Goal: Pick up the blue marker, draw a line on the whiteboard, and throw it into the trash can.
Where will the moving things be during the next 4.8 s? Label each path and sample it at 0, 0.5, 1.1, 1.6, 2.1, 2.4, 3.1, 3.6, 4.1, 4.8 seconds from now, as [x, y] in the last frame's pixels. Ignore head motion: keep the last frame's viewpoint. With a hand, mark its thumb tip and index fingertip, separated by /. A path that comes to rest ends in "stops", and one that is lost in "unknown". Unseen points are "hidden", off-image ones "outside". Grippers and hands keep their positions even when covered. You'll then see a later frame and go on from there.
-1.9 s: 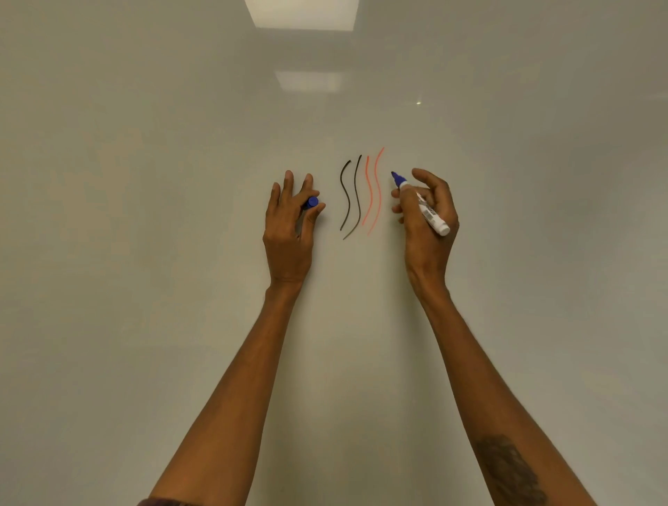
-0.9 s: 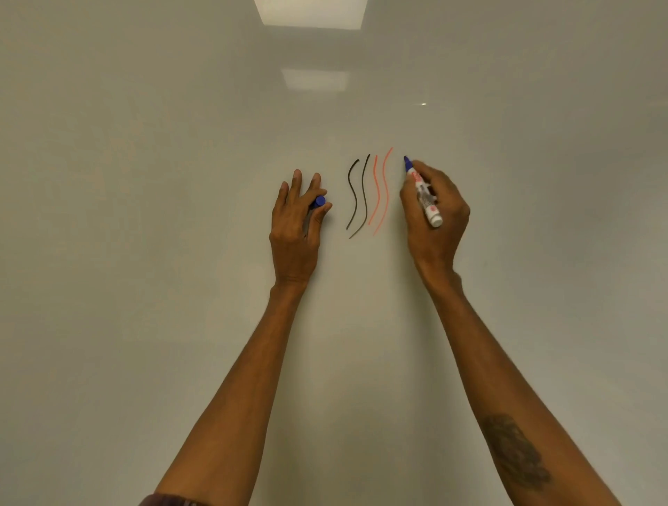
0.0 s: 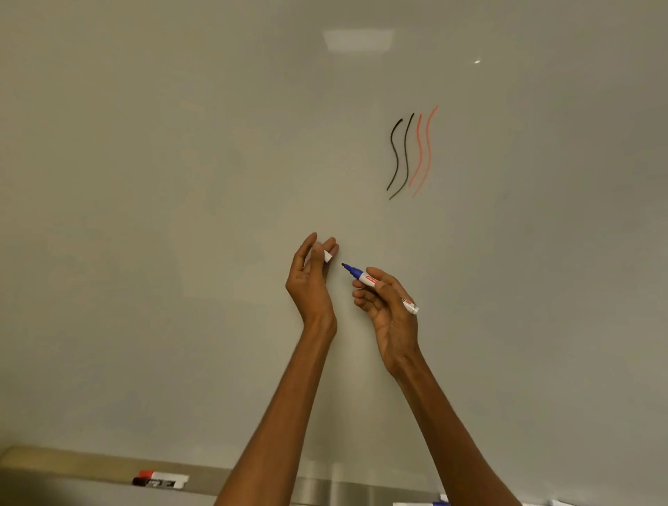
blue marker with red label: [381, 289] [332, 311] [283, 333] [220, 393] outside outside outside outside stops
white and blue marker cap: [326, 256] [281, 295] [228, 328] [162, 398] outside outside outside hidden hidden hidden
left hand: [317, 250]/[316, 241] [271, 292]/[275, 281] [217, 327]/[225, 316] [149, 399]/[160, 389] [96, 504]/[110, 494] outside outside outside outside [378, 499]/[375, 494]
right hand: [372, 284]/[364, 273] [313, 311]/[309, 304] [246, 342]/[247, 331] [192, 406]/[180, 406] outside outside outside outside outside outside/[422, 497]

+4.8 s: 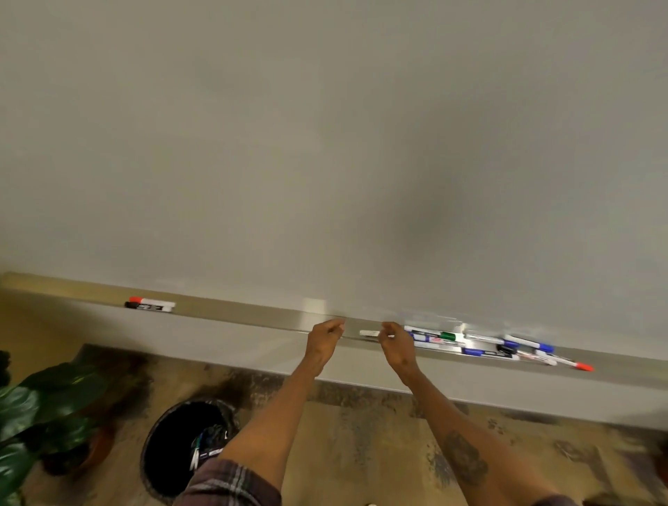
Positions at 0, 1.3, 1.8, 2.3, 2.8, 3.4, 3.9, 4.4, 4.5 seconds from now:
white marker with blue tip: [386, 335] [383, 335] [381, 333] [393, 316] [351, 288] [311, 235] [311, 134] [370, 62] [400, 14]
blue marker cap: hidden [409, 327] [403, 323] [409, 292] [345, 273] [281, 227] [246, 91] outside outside
left hand: [344, 329]/[343, 324] [364, 338]/[368, 332] [360, 335]/[360, 326] [370, 330]/[373, 328] [341, 272]/[348, 270] [291, 215]/[310, 217] [273, 78]/[299, 89] outside outside
right hand: [387, 336]/[387, 329] [406, 343]/[409, 336] [406, 335]/[407, 327] [400, 300]/[406, 298] [350, 283]/[342, 278] [302, 226]/[301, 212] [298, 117]/[276, 115] outside outside

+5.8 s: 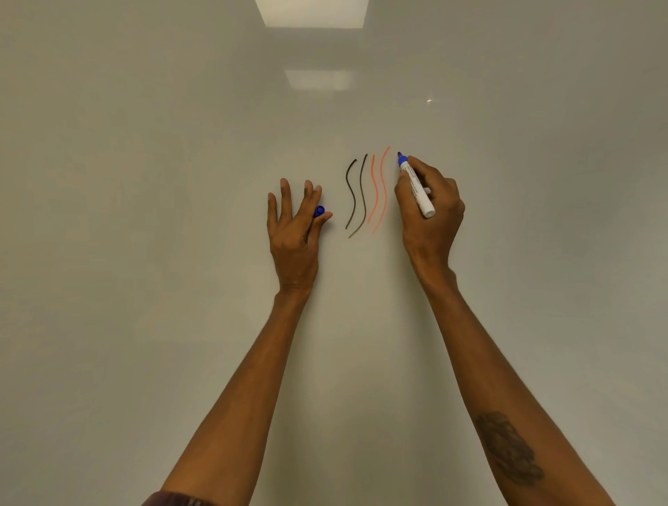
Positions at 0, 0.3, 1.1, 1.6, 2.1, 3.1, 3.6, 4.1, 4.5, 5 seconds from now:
white marker with blue tip: [415, 186] [407, 250] [418, 270] [348, 329] [280, 389] [171, 451] outside outside outside outside
blue marker cap: [318, 211] [316, 212] [316, 211] [278, 277] [247, 362] [156, 430] outside outside outside outside
left hand: [325, 213]/[310, 188] [324, 213]/[312, 194] [323, 214]/[307, 192] [285, 282]/[281, 270] [237, 356]/[243, 348] [142, 426]/[154, 414] outside outside outside outside
right hand: [406, 178]/[411, 165] [394, 240]/[402, 228] [404, 262]/[403, 250] [343, 319]/[331, 308] [282, 374]/[273, 366] [174, 444]/[176, 430] outside outside outside outside

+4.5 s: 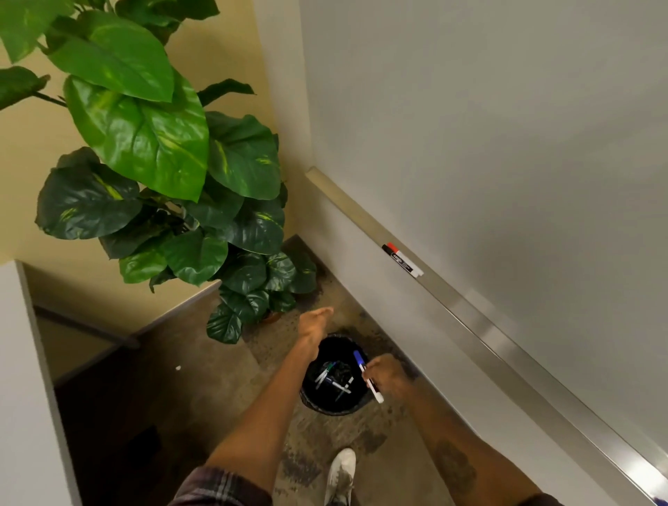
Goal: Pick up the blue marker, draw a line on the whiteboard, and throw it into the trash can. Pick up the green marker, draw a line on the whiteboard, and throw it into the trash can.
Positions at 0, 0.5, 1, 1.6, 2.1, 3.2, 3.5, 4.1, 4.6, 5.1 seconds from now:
white marker with blue tip: [368, 377] [356, 361] [350, 397] hidden hidden hidden hidden hidden hidden hidden
blue marker cap: [358, 358] [348, 343] hidden hidden hidden hidden hidden hidden hidden hidden
left hand: [333, 313]/[335, 312] [324, 324]/[328, 322] [370, 329]/[374, 329] [520, 375]/[516, 373] [654, 469]/[644, 465] outside outside outside outside outside
right hand: [365, 380]/[366, 381] [356, 358]/[359, 355] [397, 359]/[394, 356] [539, 396]/[531, 387] outside outside outside outside outside outside

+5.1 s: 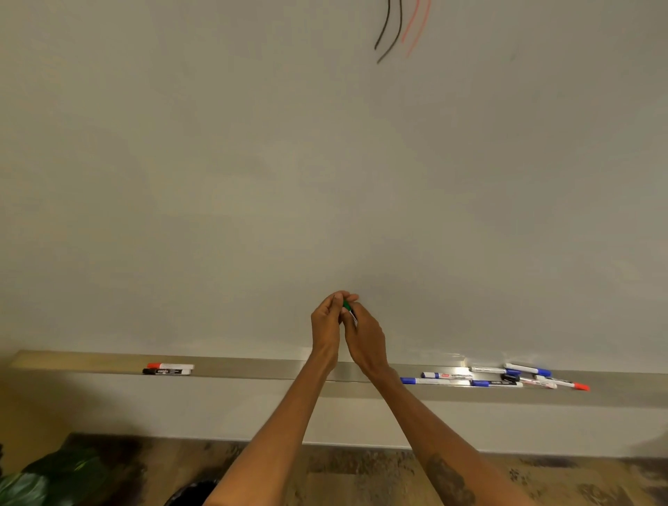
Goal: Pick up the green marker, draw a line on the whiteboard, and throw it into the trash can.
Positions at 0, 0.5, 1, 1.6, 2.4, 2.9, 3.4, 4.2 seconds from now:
green marker: [351, 314] [360, 273] [401, 151] [470, 80] [456, 65] outside [458, 108] [337, 221]
green marker cap: [347, 306] [330, 248] [318, 97] [328, 8] [335, 16] [336, 16] [329, 27] [295, 200]
left hand: [339, 297]/[352, 297] [324, 242]/[333, 240] [332, 95]/[326, 76] [338, 3]/outside [338, 13]/outside [340, 11]/outside [333, 33]/[331, 21] [284, 195]/[284, 185]
right hand: [346, 309]/[345, 300] [358, 267]/[356, 251] [412, 131]/[401, 117] [464, 52]/[453, 40] [441, 50]/[446, 35] outside [440, 99]/[440, 87] [332, 215]/[321, 209]

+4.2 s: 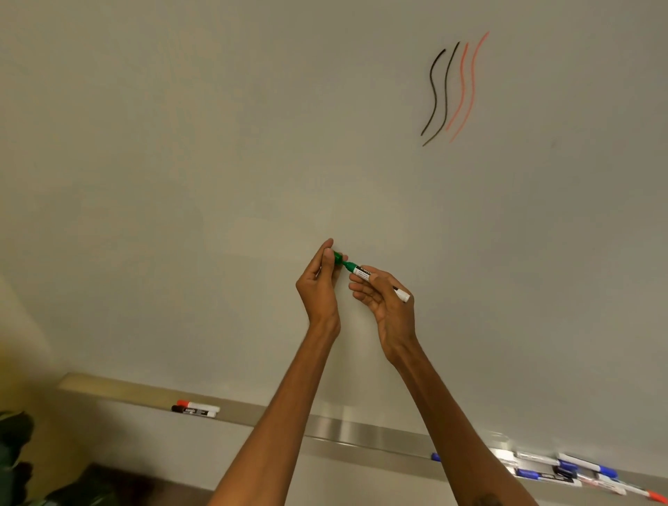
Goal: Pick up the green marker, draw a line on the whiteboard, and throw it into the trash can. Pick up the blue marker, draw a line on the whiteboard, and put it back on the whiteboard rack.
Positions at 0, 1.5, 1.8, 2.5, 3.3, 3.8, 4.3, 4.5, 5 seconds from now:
green marker: [377, 282] [231, 381] [203, 437] outside outside hidden hidden hidden hidden
green marker cap: [337, 258] [213, 368] [187, 420] outside hidden hidden hidden hidden hidden
left hand: [329, 255]/[329, 245] [204, 365]/[212, 355] [177, 416]/[184, 407] outside outside [204, 497]/[212, 495] [323, 444]/[325, 446] [371, 440]/[372, 442] [436, 449]/[441, 453]
right hand: [373, 276]/[362, 269] [227, 373]/[221, 374] [196, 431]/[188, 437] outside outside [236, 500]/[231, 497] [360, 447]/[354, 442] [412, 449]/[408, 440] [497, 475]/[500, 466]

